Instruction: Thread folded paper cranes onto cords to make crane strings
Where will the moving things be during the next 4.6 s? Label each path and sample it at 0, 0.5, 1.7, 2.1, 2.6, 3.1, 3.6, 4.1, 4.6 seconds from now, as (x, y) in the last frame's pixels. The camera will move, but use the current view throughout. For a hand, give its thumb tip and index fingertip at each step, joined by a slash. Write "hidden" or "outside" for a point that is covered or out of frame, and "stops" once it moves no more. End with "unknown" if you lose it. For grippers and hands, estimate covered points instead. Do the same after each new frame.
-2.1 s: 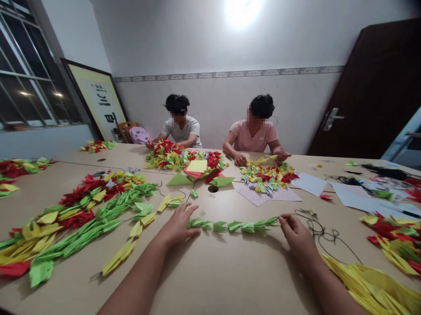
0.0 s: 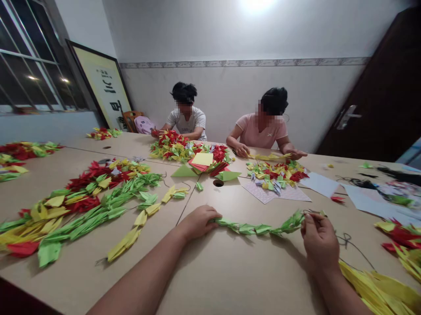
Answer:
string of green paper cranes: (258, 229) (243, 219) (248, 218) (239, 219) (221, 218) (213, 217) (215, 216) (220, 215) (229, 217)
left hand: (219, 225)/(224, 219) (190, 216)/(207, 205) (214, 217)/(218, 214) (229, 222)/(229, 203) (259, 228)/(255, 220) (246, 231)/(243, 212) (254, 221)/(255, 219) (211, 219)/(200, 197) (199, 216)/(199, 208)
right hand: (305, 213)/(305, 215) (292, 217)/(290, 219) (288, 218)/(287, 220) (283, 218)/(281, 221) (284, 217)/(282, 221) (277, 219)/(276, 223) (279, 219)/(277, 223) (282, 220)/(281, 224) (289, 220)/(288, 223)

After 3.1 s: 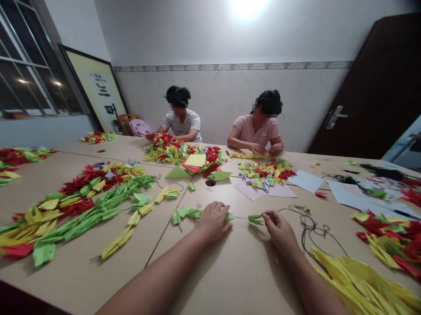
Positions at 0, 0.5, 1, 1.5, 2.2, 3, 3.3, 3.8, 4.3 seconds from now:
string of green paper cranes: (204, 214) (206, 213) (211, 212) (219, 215) (223, 227) (234, 216) (222, 210) stops
left hand: (234, 226)/(232, 209) (242, 217)/(244, 215) (202, 217)/(192, 197) (191, 215)/(191, 207) (192, 216)/(196, 209) (204, 208)/(209, 205) (207, 208)/(208, 203) (206, 205)/(207, 205) (204, 204)/(204, 207)
right hand: (262, 214)/(262, 218) (263, 214)/(263, 218) (267, 215)/(267, 219) (274, 215)/(273, 218) (263, 236)/(265, 241) (272, 213)/(274, 211) (217, 211)/(217, 203) (218, 210)/(216, 207) (218, 207)/(216, 209)

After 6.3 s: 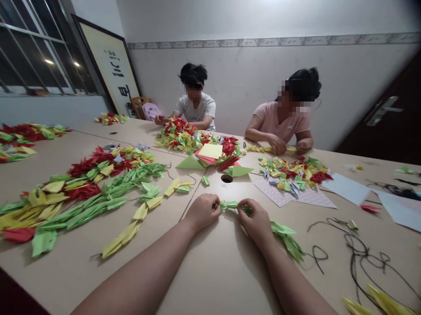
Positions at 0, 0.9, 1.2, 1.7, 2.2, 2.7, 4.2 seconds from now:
left hand: (219, 206)/(219, 208) (220, 208)/(223, 208) (220, 209)/(224, 209) (227, 215)/(228, 209) (222, 209)/(223, 204) (223, 210)/(225, 207) (222, 206)/(220, 210)
right hand: (240, 208)/(238, 208) (239, 207)/(235, 207) (239, 208)/(235, 208) (232, 213)/(231, 209) (237, 215)/(234, 210) (238, 218)/(233, 214) (241, 214)/(236, 212)

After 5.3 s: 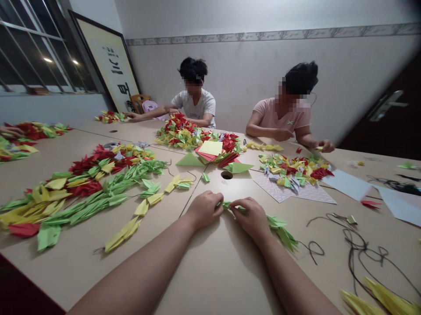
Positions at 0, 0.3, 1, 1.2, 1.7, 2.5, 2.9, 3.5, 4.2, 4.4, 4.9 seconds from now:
string of green paper cranes: (240, 209) (240, 211) (239, 211) (239, 210) (241, 211) (238, 211) (240, 211) (236, 210) (232, 211) stops
left hand: (220, 205)/(221, 205) (221, 205)/(222, 204) (225, 210)/(227, 197) (225, 210)/(227, 204) (222, 210)/(223, 204) (227, 214)/(229, 206) (227, 211)/(226, 206) (218, 203)/(218, 199) (227, 209)/(229, 198) (231, 215)/(231, 204) (219, 206)/(227, 199)
right hand: (233, 207)/(229, 208) (232, 209)/(227, 205) (232, 212)/(226, 206) (233, 212)/(228, 202) (235, 211)/(229, 206) (231, 212)/(228, 212) (234, 210)/(231, 209) (243, 204)/(241, 199) (237, 208)/(231, 209) (234, 209)/(228, 207) (236, 206)/(229, 202)

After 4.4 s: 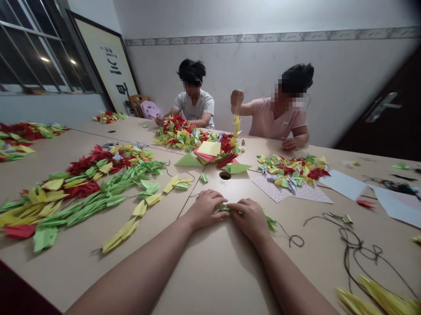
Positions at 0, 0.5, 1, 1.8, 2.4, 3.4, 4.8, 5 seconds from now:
string of green paper cranes: (228, 210) (228, 209) (230, 213) (230, 217) (230, 219) (232, 213) (228, 208) (228, 209)
left hand: (229, 216)/(230, 204) (218, 206)/(225, 199) (212, 205)/(225, 198) (213, 206)/(224, 200) (213, 208)/(224, 203) (217, 199)/(225, 197) (213, 207)/(228, 197) (216, 210)/(229, 197)
right hand: (232, 209)/(226, 207) (234, 206)/(227, 203) (234, 206)/(227, 202) (225, 220)/(228, 209) (224, 224)/(223, 215) (228, 213)/(225, 211) stops

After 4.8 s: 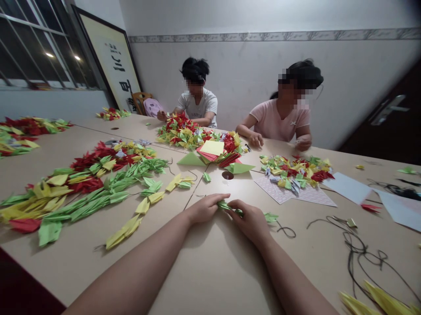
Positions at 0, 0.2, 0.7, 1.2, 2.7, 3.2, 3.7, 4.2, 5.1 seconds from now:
left hand: (215, 206)/(230, 197) (219, 209)/(232, 197) (227, 209)/(232, 204) (224, 208)/(230, 201) (221, 208)/(230, 204) (214, 204)/(226, 199) (216, 205)/(227, 201) (216, 205)/(227, 201) (223, 211)/(229, 201)
right hand: (230, 211)/(227, 207) (230, 211)/(226, 206) (233, 210)/(231, 208) (235, 209)/(234, 207) (230, 213)/(229, 205) (238, 213)/(233, 212) (233, 209)/(228, 207) stops

